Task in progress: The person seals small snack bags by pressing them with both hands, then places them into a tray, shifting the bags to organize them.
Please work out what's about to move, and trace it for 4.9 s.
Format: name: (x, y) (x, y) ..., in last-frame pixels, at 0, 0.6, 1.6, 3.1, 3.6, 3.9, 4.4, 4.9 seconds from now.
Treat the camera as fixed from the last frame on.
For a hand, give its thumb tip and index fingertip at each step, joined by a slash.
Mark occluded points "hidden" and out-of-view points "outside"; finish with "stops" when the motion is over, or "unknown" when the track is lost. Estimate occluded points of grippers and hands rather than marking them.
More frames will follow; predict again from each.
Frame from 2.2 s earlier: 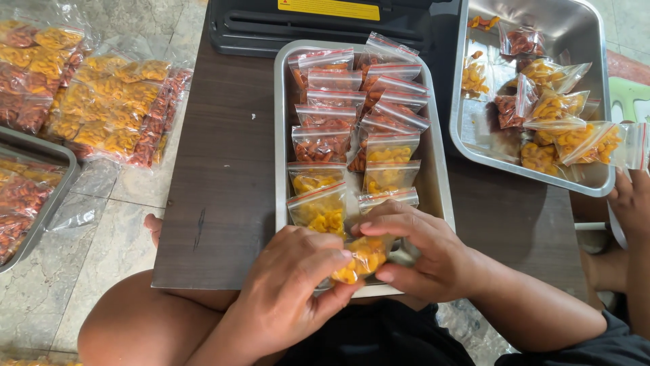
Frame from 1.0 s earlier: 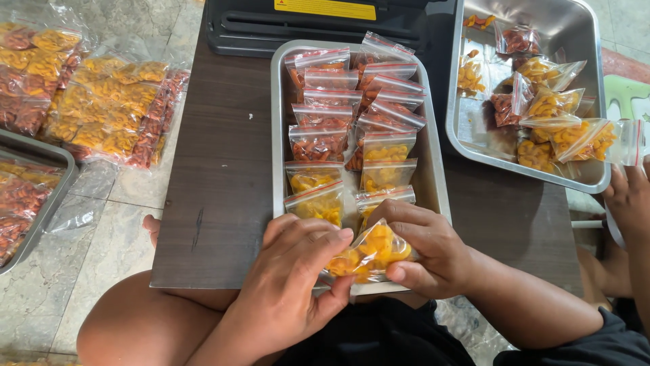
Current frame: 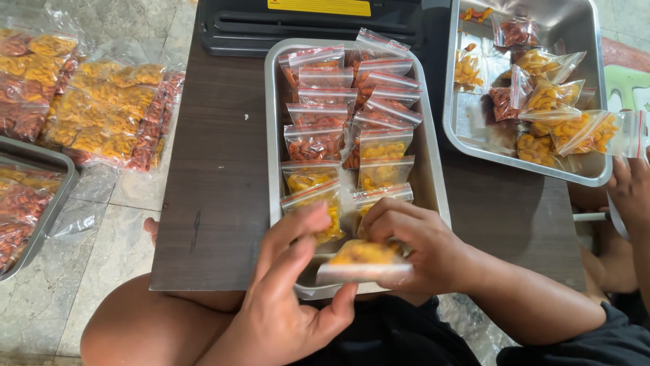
small zip bag of yellow snacks: (364, 260) (347, 265) (325, 246) (322, 238) (321, 227) stops
small zip bag of yellow snacks: (582, 133) (582, 133) (582, 133) (555, 132) (523, 179) (334, 324) (310, 307) (323, 321)
left hand: (352, 282)/(311, 238) (335, 279)/(333, 230) (313, 262)/(308, 236) (329, 267)/(299, 208) (364, 323)/(334, 251) (361, 319)/(344, 268) (320, 288)/(321, 269) (327, 292)/(326, 291)
right hand: (370, 275)/(373, 245) (369, 274)/(364, 245) (415, 232)/(413, 213) (575, 120)/(578, 116) (553, 155)/(559, 152) (370, 309)/(359, 286) (347, 270)/(351, 265) (351, 281)/(352, 276)

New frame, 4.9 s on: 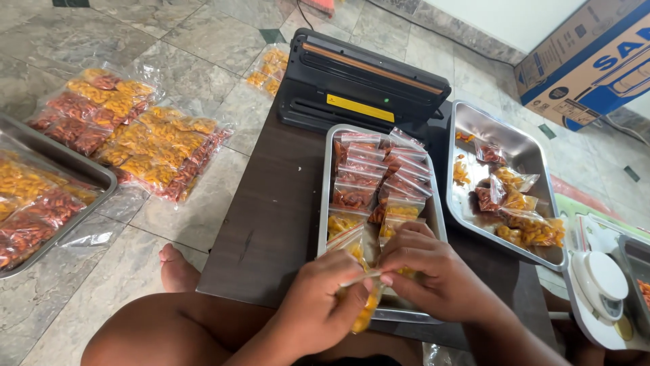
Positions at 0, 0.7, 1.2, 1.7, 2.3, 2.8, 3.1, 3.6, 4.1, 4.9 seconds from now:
small zip bag of yellow snacks: (365, 299) (397, 287) (411, 272) (401, 268) (396, 262) (393, 265) (396, 266) (399, 262) stops
left hand: (365, 283)/(362, 284) (372, 287)/(358, 268) (375, 267)/(377, 260) (372, 263)/(372, 262) (372, 270)/(370, 262) (374, 271)/(376, 257) (369, 271)/(374, 259) (365, 269)/(368, 258) (370, 269)/(370, 252) (372, 265)/(374, 259)
right hand: (383, 278)/(384, 273) (389, 265)/(394, 261) (397, 265)/(399, 261) (395, 263)/(399, 254) (394, 258)/(397, 251) (386, 262)/(386, 255) (386, 265)/(384, 258) (392, 259)/(392, 253) stops

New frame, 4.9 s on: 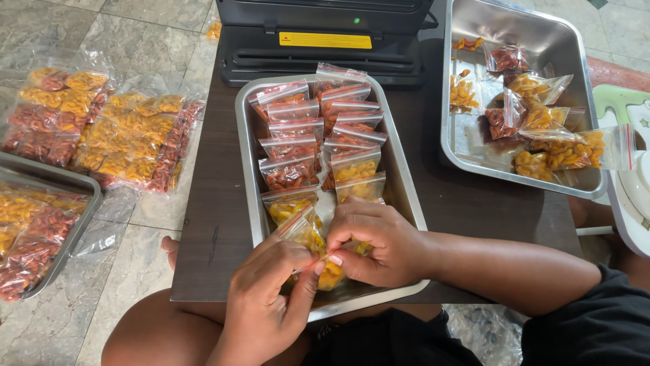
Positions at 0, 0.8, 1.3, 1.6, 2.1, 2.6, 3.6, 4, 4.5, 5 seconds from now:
small zip bag of yellow snacks: (326, 271) (320, 273) (319, 275) (323, 280) (314, 285) (318, 282) (341, 267) (343, 266) (331, 268) (309, 261)
left hand: (314, 267)/(310, 263) (316, 269)/(310, 266) (313, 269)/(307, 266) (321, 276)/(317, 267) (292, 286)/(288, 286) (314, 281)/(301, 282) (326, 279)/(319, 275) (351, 290)/(331, 244) (317, 287)/(316, 251) (300, 273)/(300, 245)
right hand: (333, 258)/(334, 249) (335, 261)/(335, 255) (337, 264)/(335, 255) (337, 265)/(339, 261) (344, 267)/(349, 261) (339, 273)/(343, 265) (352, 243)/(353, 239) (357, 235)/(356, 226) (344, 267)/(339, 247) (343, 240)/(339, 228)

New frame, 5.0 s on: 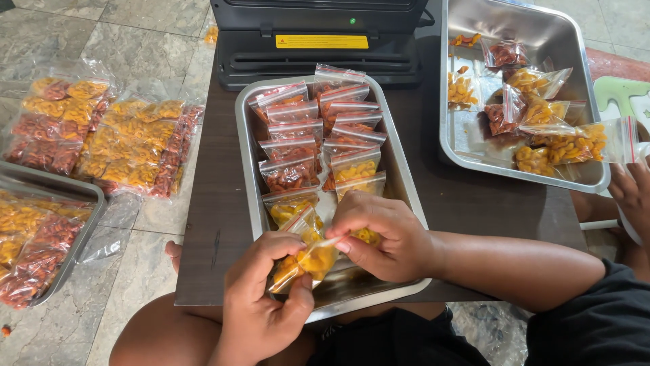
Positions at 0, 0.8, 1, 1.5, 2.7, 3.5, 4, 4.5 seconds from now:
small zip bag of yellow snacks: (307, 263) (303, 258) (301, 264) (313, 269) (328, 268) (315, 269) (299, 271) (333, 266)
left hand: (298, 276)/(297, 248) (321, 270)/(301, 233) (318, 273)/(302, 231) (325, 285)/(299, 239) (325, 278)/(297, 210) (326, 284)/(298, 251) (305, 283)/(269, 225) (321, 284)/(300, 223)
right hand: (340, 242)/(336, 230) (338, 236)/(334, 226) (351, 230)/(345, 194) (338, 282)/(318, 225) (339, 283)/(333, 245) (338, 268)/(339, 247) (340, 273)/(350, 273) (332, 282)/(322, 248)

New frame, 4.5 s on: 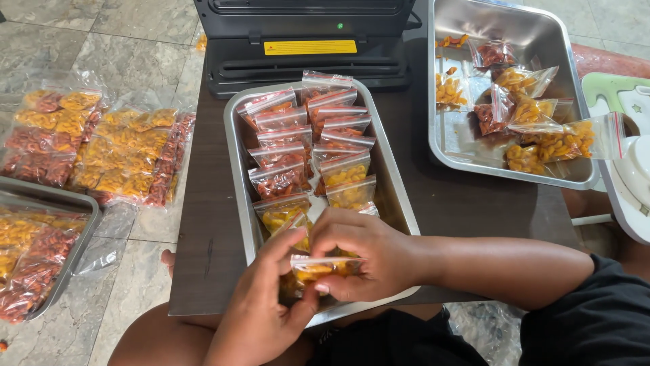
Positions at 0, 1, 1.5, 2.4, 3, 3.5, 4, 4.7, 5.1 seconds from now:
small zip bag of yellow snacks: (298, 236) (298, 236) (298, 236) (288, 261) (292, 261) (294, 261) stops
small zip bag of yellow snacks: (325, 270) (309, 274) (340, 251) (352, 245) (358, 257) (358, 267) (365, 254) (366, 247) (366, 243)
left hand: (315, 288)/(291, 228) (307, 283)/(297, 263) (319, 282)/(291, 231) (294, 277)/(271, 243) (297, 280)/(271, 244) (297, 277)/(272, 244) (293, 281)/(287, 250) (293, 291)/(293, 278) (296, 281)/(287, 258)
right hand: (324, 286)/(313, 253) (321, 305)/(309, 257) (359, 262)/(357, 230) (377, 253)/(358, 225) (381, 272)/(343, 240) (375, 265)/(374, 255) (377, 248)/(358, 224) (350, 298)/(346, 256) outside/(310, 311)

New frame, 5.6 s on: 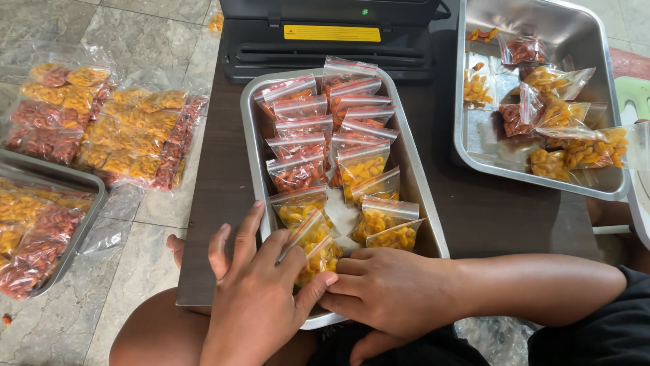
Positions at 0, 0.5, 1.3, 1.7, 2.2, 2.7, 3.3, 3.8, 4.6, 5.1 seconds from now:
small zip bag of yellow snacks: (319, 260) (317, 264) (313, 236) stops
small zip bag of loosely packed yellow snacks: (477, 87) (477, 87) (477, 87) (477, 87) (477, 87) (477, 120) (492, 104) (448, 238) (321, 291) (317, 298)
left hand: (329, 273)/(296, 251) (321, 277)/(302, 229) (316, 289)/(299, 296) (306, 286)/(302, 252) (303, 282)/(299, 244) (309, 281)/(300, 246) (310, 278)/(299, 261) (337, 316)/(311, 263) (314, 294)/(291, 285) (278, 289)/(283, 268)
right hand: outside/(327, 302) outside/(321, 301) (363, 348)/(323, 279) (471, 124)/(468, 76) (469, 126)/(474, 64) (467, 141)/(469, 101) (475, 115)/(492, 115) (424, 228)/(413, 219) (346, 276)/(335, 262) (346, 272)/(340, 266)

